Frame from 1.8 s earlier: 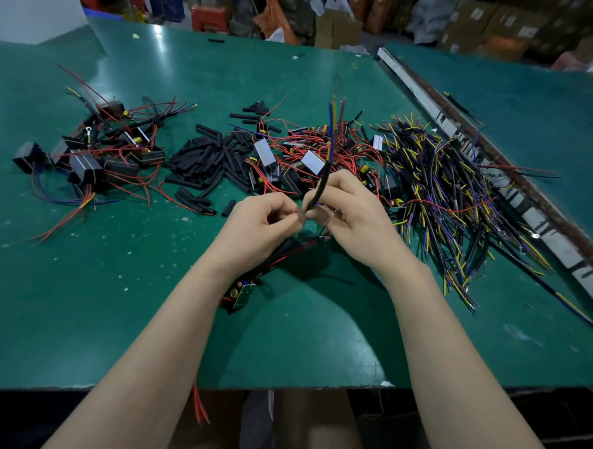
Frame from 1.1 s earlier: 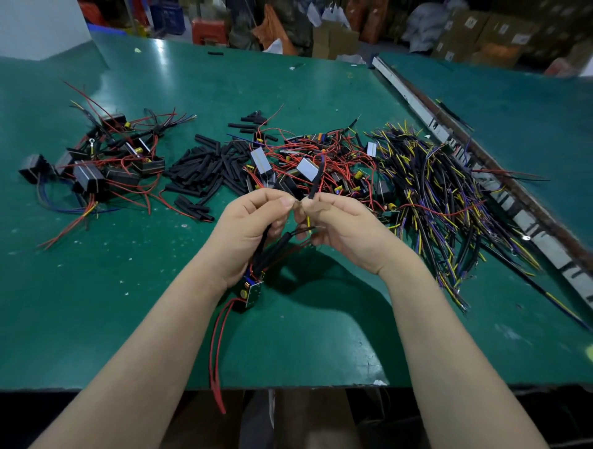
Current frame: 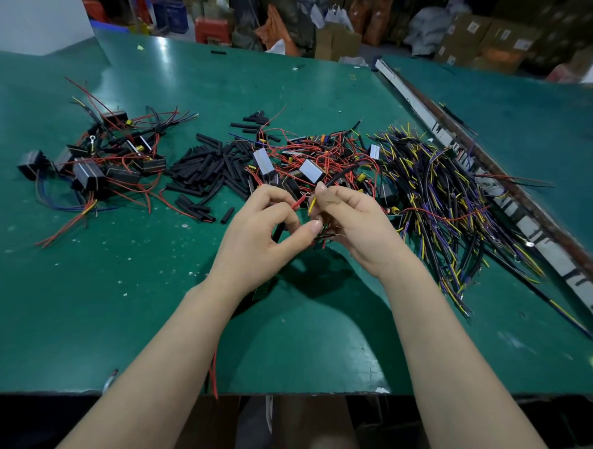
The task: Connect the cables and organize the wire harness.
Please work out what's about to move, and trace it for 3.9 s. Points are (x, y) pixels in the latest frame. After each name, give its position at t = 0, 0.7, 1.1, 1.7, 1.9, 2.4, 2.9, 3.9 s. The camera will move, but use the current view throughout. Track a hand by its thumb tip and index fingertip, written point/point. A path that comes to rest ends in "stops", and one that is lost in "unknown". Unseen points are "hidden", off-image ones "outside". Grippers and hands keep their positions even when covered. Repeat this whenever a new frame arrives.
black-sleeved cable with yellow and purple wires: (345, 172) (360, 186) (361, 192) stops
small circuit board with red and black leads: (250, 294) (256, 288) (248, 292) (240, 301) (240, 301) (243, 298) (242, 299) (246, 296)
left hand: (315, 221)/(295, 232) (295, 206)/(302, 211) (289, 205)/(297, 209) (327, 230)/(314, 229) (332, 246)/(322, 240) (302, 209)/(298, 218) (295, 217)/(291, 227) (294, 197)/(287, 223)
right hand: (313, 187)/(309, 211) (305, 201)/(298, 212) (302, 214)/(297, 218) (309, 211)/(309, 216) (308, 209)/(312, 216) (303, 210)/(300, 215) (304, 198)/(299, 211) (299, 196)/(294, 210)

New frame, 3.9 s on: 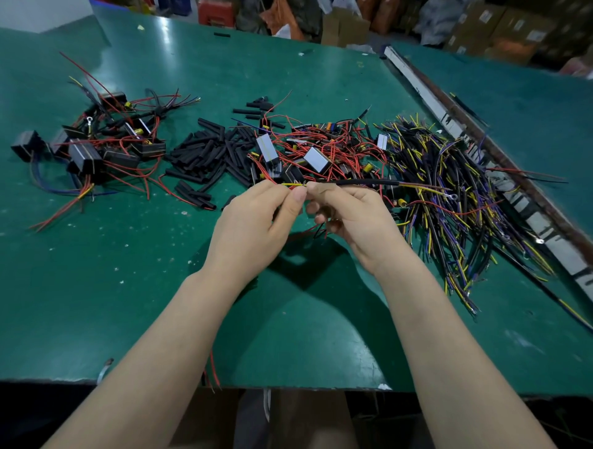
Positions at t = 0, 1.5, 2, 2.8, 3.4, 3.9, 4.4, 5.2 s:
black-sleeved cable with yellow and purple wires: (372, 181) (378, 178) (371, 179) (376, 180) (373, 183) (377, 188) (378, 180) (375, 198)
left hand: (299, 185)/(290, 213) (290, 186)/(308, 203) (299, 196)/(307, 215) (307, 209)/(309, 216) (299, 206)/(301, 207) (303, 202)/(300, 209) (294, 191)/(297, 191) (290, 191)/(295, 196)
right hand: (304, 184)/(298, 200) (313, 188)/(315, 183) (309, 180)/(320, 177) (309, 192)/(324, 182) (304, 192)/(314, 187) (304, 196)/(316, 192) (318, 176)/(317, 184) (300, 199)/(299, 192)

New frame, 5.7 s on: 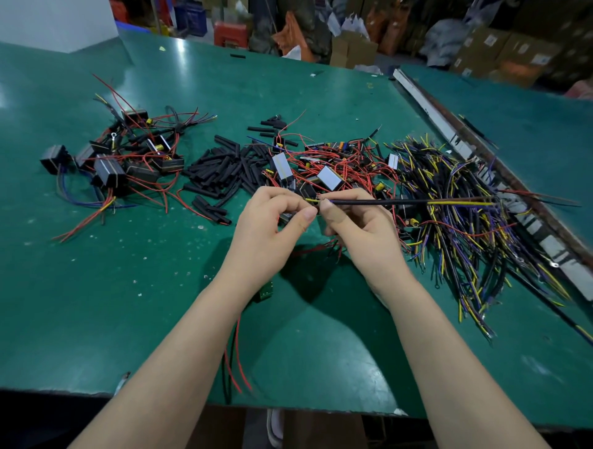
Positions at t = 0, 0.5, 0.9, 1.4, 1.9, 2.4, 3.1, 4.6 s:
black-sleeved cable with yellow and purple wires: (398, 202) (394, 209) (398, 207) (399, 208) (401, 207) (370, 233) (364, 200) (369, 195)
small circuit board with red and black leads: (264, 291) (261, 291) (264, 290) (263, 290) (262, 288) (265, 291) (272, 255) (213, 242)
left hand: (312, 210)/(315, 213) (307, 208)/(309, 210) (308, 204)/(314, 192) (305, 202)/(311, 182) (306, 200)/(312, 195) (305, 204)/(306, 204) (301, 219)/(291, 224) (295, 226)/(299, 230)
right hand: (321, 204)/(320, 203) (316, 206)/(316, 202) (317, 202)/(315, 198) (318, 206)/(315, 203) (317, 206)/(315, 203) (320, 210)/(317, 205) (311, 228)/(307, 226) (307, 228)/(307, 224)

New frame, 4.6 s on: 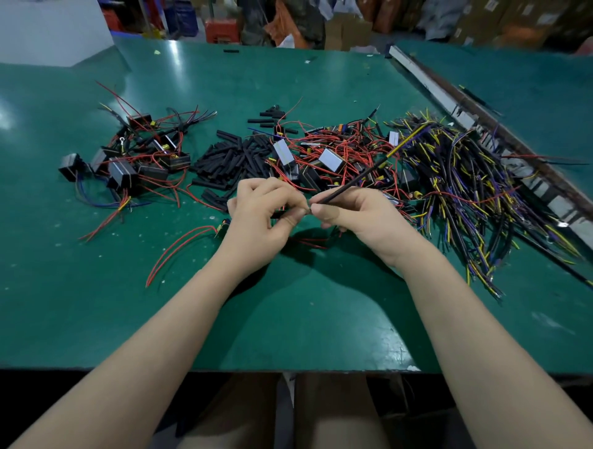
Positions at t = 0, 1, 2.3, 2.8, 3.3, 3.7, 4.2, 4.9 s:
black-sleeved cable with yellow and purple wires: (369, 169) (345, 212) (337, 141) (346, 144) (348, 149) (353, 156) (352, 173) (351, 167)
small circuit board with red and black leads: (224, 229) (216, 231) (230, 212) (221, 208) (225, 211) (219, 207) (215, 214) (209, 208)
left hand: (300, 208)/(304, 210) (296, 199)/(294, 206) (305, 208)/(309, 210) (291, 185)/(295, 180) (302, 193)/(304, 188) (289, 179)/(292, 186) (288, 187)/(288, 194) (283, 195)/(282, 200)
right hand: (311, 208)/(311, 204) (308, 209)/(305, 205) (309, 193)/(312, 195) (302, 179)/(303, 186) (315, 178)/(318, 186) (304, 180)/(308, 185) (299, 197)/(299, 193) (298, 195)/(300, 193)

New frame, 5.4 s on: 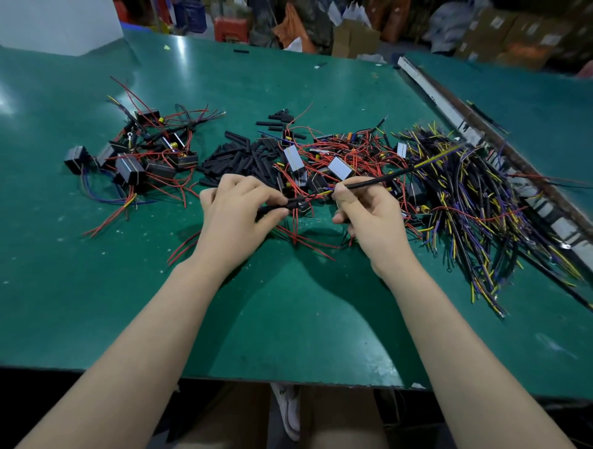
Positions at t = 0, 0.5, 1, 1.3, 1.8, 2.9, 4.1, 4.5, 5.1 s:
black-sleeved cable with yellow and purple wires: (391, 175) (395, 174) (385, 175) (387, 174) (380, 179) (392, 200) (391, 180) (387, 194) (385, 191)
small circuit board with red and black leads: (202, 231) (209, 235) (215, 226) (220, 228) (222, 237) (222, 241) (215, 252) stops
left hand: (286, 208)/(284, 201) (296, 205)/(293, 198) (294, 198)/(301, 192) (300, 200)/(308, 194) (307, 206)/(310, 202) (307, 201)/(311, 197) (306, 205)/(302, 200) (303, 200)/(297, 193) (305, 201)/(302, 193)
right hand: (337, 187)/(338, 187) (336, 182)/(336, 186) (325, 196)/(324, 196) (329, 195)/(332, 199) (328, 201)/(330, 201) (324, 204)/(321, 202) (334, 192)/(328, 194) (323, 196)/(321, 195) (322, 198)/(319, 192)

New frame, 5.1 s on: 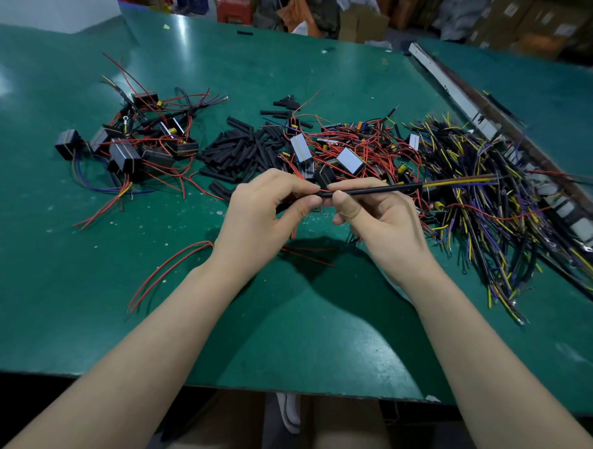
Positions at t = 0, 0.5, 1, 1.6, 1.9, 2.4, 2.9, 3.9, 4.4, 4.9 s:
black-sleeved cable with yellow and purple wires: (404, 187) (407, 191) (413, 198) (420, 206) (418, 206) (424, 183) (413, 175) (386, 176) (391, 180) (387, 183)
small circuit board with red and black leads: (213, 245) (202, 247) (241, 241) (245, 243) (240, 252) (243, 257) (245, 252) (226, 258) (223, 260) (218, 261)
left hand: (314, 196)/(312, 187) (284, 165)/(293, 158) (297, 200)/(298, 200) (298, 199)/(301, 201) (308, 194)/(310, 199) (324, 196)/(325, 194) (325, 196)/(332, 182) (320, 199)/(325, 192) (316, 201)/(321, 193) (310, 201)/(315, 194)
right hand: (334, 192)/(331, 186) (337, 192)/(333, 185) (344, 189)/(345, 185) (333, 196)/(341, 186) (333, 195)/(337, 186) (348, 181)/(363, 182) (364, 181)/(372, 157) (333, 210)/(327, 210) (331, 197)/(330, 205) (333, 205)/(334, 190)

